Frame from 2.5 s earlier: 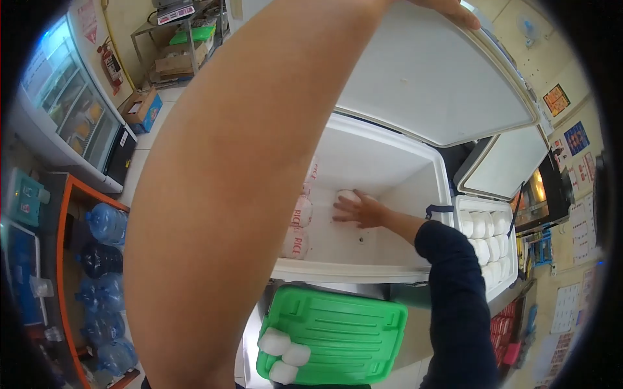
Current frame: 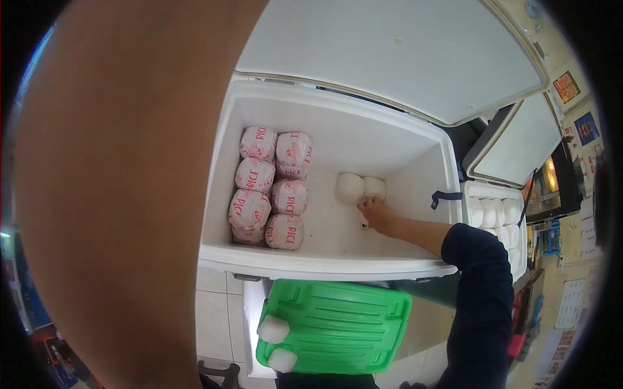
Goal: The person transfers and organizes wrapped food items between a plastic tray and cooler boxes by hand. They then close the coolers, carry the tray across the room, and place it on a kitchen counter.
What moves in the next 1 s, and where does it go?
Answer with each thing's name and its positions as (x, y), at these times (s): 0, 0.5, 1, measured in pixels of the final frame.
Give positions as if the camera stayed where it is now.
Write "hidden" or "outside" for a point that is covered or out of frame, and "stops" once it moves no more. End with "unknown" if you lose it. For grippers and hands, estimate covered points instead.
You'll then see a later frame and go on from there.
white wrapped rice ball: (274, 330) (272, 337) (271, 344)

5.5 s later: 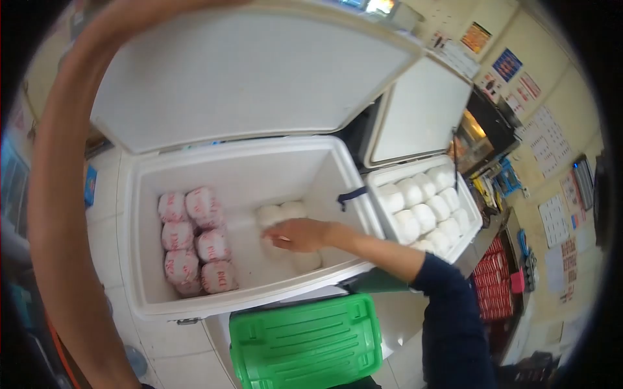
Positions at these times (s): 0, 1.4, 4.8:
green plastic tray: (306, 345) (306, 345) (69, 285)

